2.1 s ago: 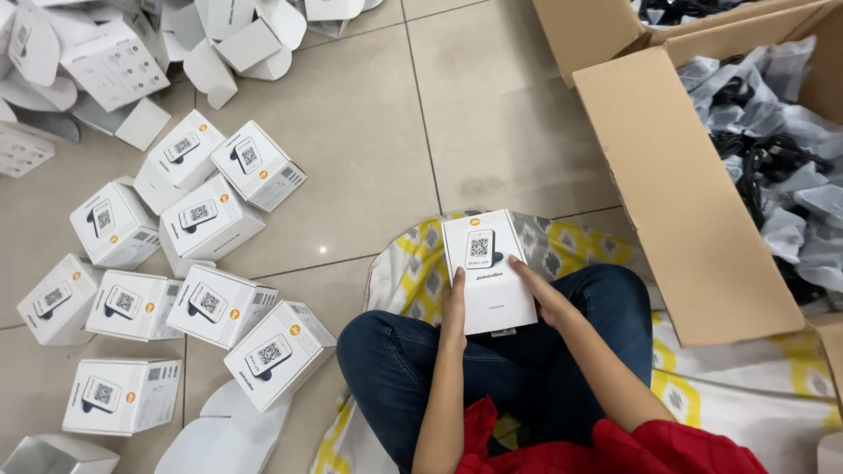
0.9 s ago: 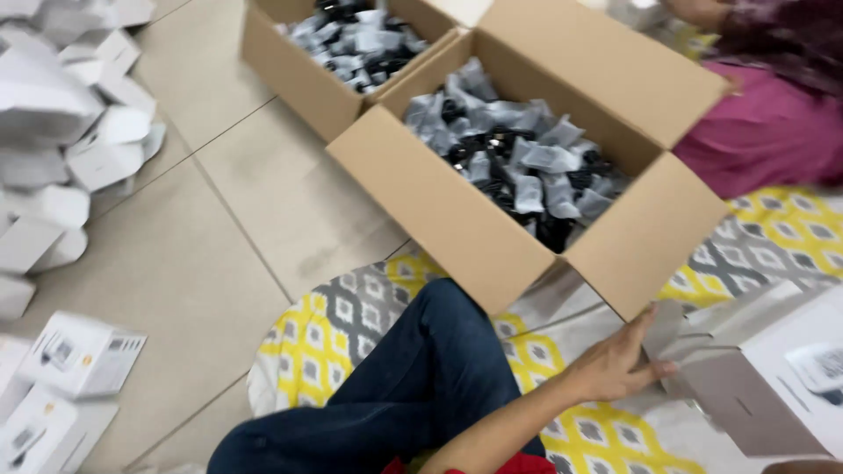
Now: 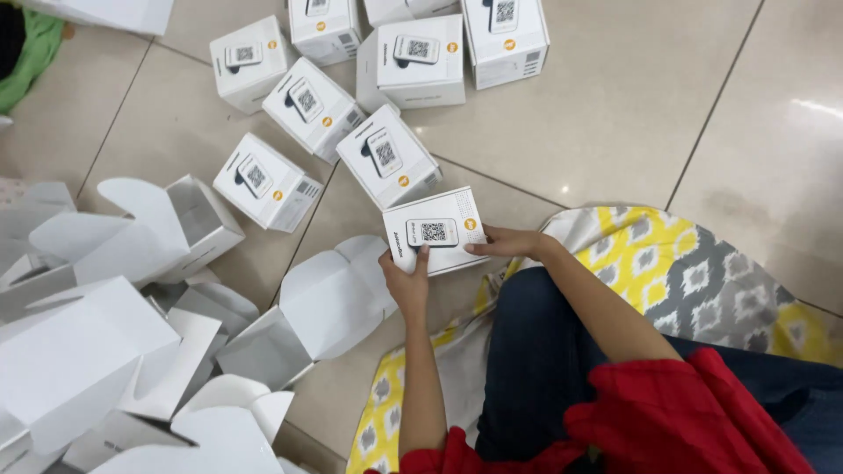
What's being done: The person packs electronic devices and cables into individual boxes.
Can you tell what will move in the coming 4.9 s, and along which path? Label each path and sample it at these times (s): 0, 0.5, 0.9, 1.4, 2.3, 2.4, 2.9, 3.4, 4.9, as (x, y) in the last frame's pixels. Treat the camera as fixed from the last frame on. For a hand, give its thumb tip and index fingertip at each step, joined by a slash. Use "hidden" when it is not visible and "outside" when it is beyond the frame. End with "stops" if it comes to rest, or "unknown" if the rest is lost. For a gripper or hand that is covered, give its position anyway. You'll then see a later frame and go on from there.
white product box with QR code print: (435, 233) (790, 268) (770, 274) (748, 272) (771, 275) (768, 288) (744, 268) (720, 267) (796, 256)
left hand: (426, 245)/(395, 248) (714, 258)/(665, 211) (690, 247)/(670, 247) (662, 247)/(637, 246) (747, 314)/(763, 329) (760, 330)/(767, 345) (837, 255)/(818, 222) (719, 277)/(745, 227) outside
right hand: (467, 251)/(470, 232) (831, 298)/(791, 271) (811, 297)/(765, 282) (839, 293)/(794, 278) (712, 353)/(732, 337) (702, 346)/(705, 329) (652, 327)/(668, 291) (685, 311)/(698, 285) outside

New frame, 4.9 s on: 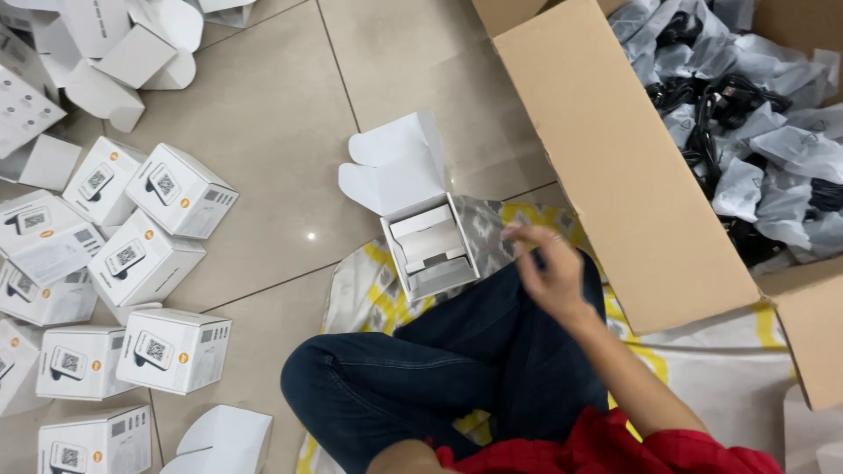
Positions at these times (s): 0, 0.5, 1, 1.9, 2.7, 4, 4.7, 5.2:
white product box with QR code print: (428, 245) (428, 245) (428, 245) (428, 245) (428, 245) (419, 251) (410, 248) (410, 247)
coiled black USB cable: hidden (689, 116) (676, 126) (677, 124) (681, 134) hidden (434, 239) (418, 244)
adapter in translucent plastic bag: hidden hidden hidden (635, 34) (657, 35) (376, 268) (417, 265) (369, 259)
right hand: (521, 245)/(519, 230) (695, 130)/(717, 109) (652, 148)/(677, 126) (632, 169)/(665, 138) (678, 160)/(700, 138) (418, 244)/(400, 228) (419, 278)/(426, 255) (433, 246)/(430, 221)

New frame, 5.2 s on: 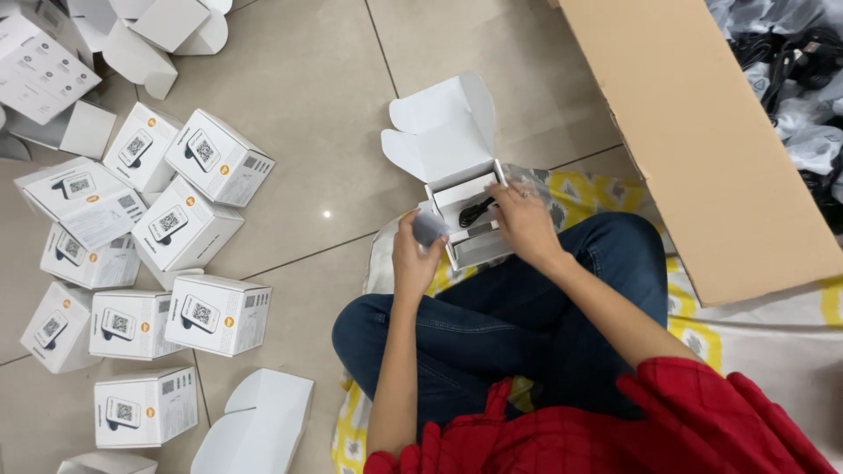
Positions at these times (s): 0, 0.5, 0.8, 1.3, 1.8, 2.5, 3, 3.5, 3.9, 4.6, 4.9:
white product box with QR code print: (470, 215) (472, 211) (471, 212) (470, 212) (466, 211) (468, 214) (464, 208) (464, 206) (464, 203) (463, 199) (471, 209)
adapter in translucent plastic bag: (428, 226) (480, 212) (479, 211) (477, 205) hidden hidden hidden hidden hidden hidden hidden
left hand: (448, 237)/(416, 209) (481, 229)/(473, 197) (477, 226)/(470, 197) (479, 221)/(463, 197) (466, 214)/(464, 215) (466, 250)/(446, 202) (449, 249)/(434, 198) (455, 231)/(431, 181) (452, 226)/(421, 181) (398, 152)/(401, 162) (436, 225)/(428, 217)
right hand: (492, 215)/(489, 189) (498, 225)/(494, 192) (492, 227)/(487, 188) (492, 222)/(487, 186) (479, 232)/(483, 193) (486, 246)/(496, 182) (492, 245)/(511, 184) (492, 228)/(500, 171) (493, 218)/(501, 165) (468, 120)/(479, 123) (506, 213)/(505, 205)

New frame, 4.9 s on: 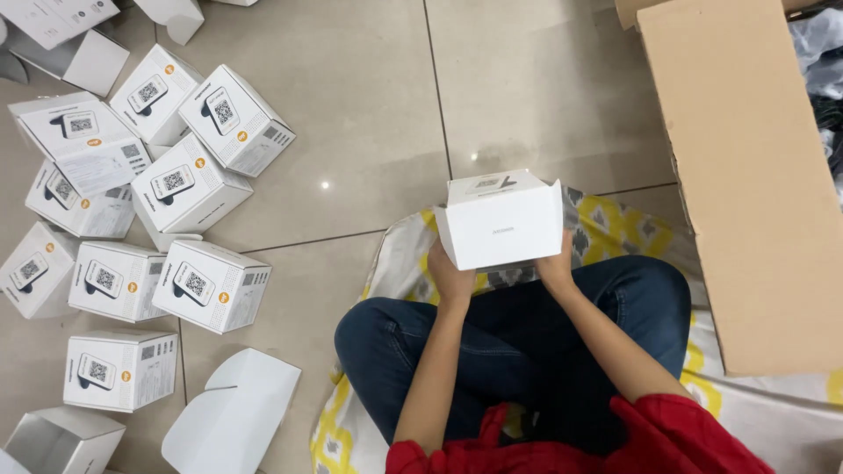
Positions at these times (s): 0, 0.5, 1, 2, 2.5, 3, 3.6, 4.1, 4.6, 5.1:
white product box with QR code print: (501, 224) (499, 227) (503, 235) (495, 236) (498, 214) (711, 247) outside outside hidden hidden
white product box with QR code print: (211, 286) (211, 286) (211, 286) (211, 286) (211, 286) (211, 286) (211, 286) (211, 286) (235, 285) (265, 273)
left hand: (463, 236)/(456, 225) (464, 242)/(457, 225) (492, 231)/(455, 212) (496, 277)/(453, 257) (483, 244)/(457, 229) (626, 325)/(584, 269) outside (790, 406)/(794, 358) (270, 309)/(245, 319) (264, 302)/(262, 302)
right hand: (532, 231)/(531, 223) (527, 246)/(527, 228) (522, 221)/(551, 190) (524, 265)/(529, 247) (535, 225)/(546, 219) (722, 318)/(746, 285) outside outside (280, 298)/(291, 271) (285, 279)/(301, 248)

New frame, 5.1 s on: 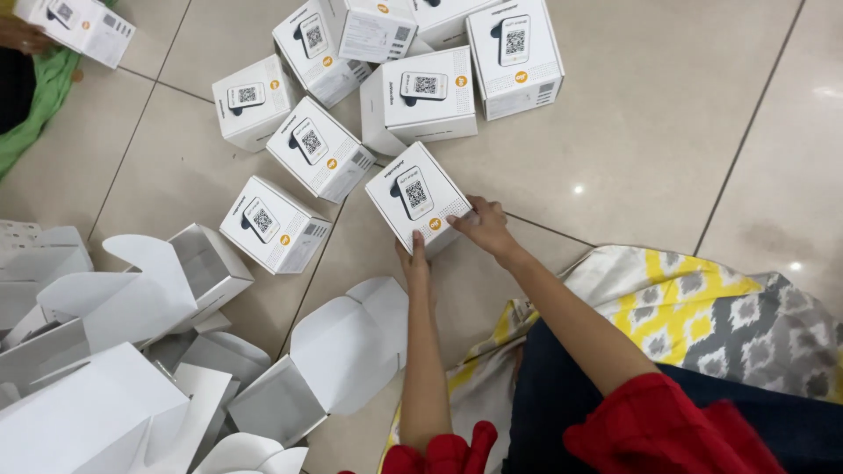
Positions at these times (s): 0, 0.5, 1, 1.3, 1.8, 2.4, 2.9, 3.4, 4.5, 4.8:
white product box with QR code print: (418, 199) (834, 280) (761, 343) (736, 318) (774, 340) (765, 377) (732, 334) (740, 340) (750, 335) (750, 335)
left hand: (417, 229)/(402, 225) (724, 313)/(664, 246) (687, 319)/(663, 310) (621, 297)/(614, 295) (714, 367)/(708, 347) (778, 445)/(744, 402) (722, 297)/(733, 249) (710, 341)/(731, 289) outside outside
right hand: (452, 218)/(473, 194) outside (817, 329)/(794, 307) (798, 305)/(791, 284) outside (671, 384)/(679, 355) (679, 381)/(700, 352) (679, 383)/(697, 357) outside outside

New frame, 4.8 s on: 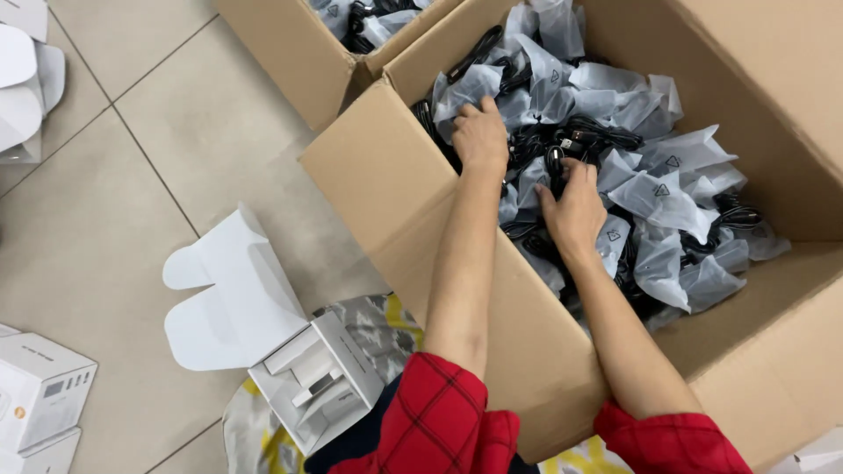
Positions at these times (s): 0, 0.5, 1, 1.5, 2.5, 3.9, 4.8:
white product box with QR code print: (314, 382) (314, 382) (314, 382) (337, 372) (334, 372) (330, 370) (325, 379)
coiled black USB cable: (556, 171) (543, 178) (301, 385) (337, 359) (344, 350) hidden hidden
adapter in translucent plastic bag: (468, 92) (458, 140) (216, 468) (269, 443) (312, 389) hidden hidden
left hand: (502, 121)/(487, 98) (467, 151)/(431, 119) (202, 456)/(227, 419) (288, 413)/(290, 383) (330, 370)/(314, 355) (318, 380)/(283, 352) (260, 382)/(257, 367)
right hand: (538, 189)/(566, 161) (541, 195)/(567, 176) (335, 382)/(306, 369) (354, 366)/(335, 332) (354, 367)/(338, 334) (348, 399)/(340, 346) (349, 314)/(359, 303)

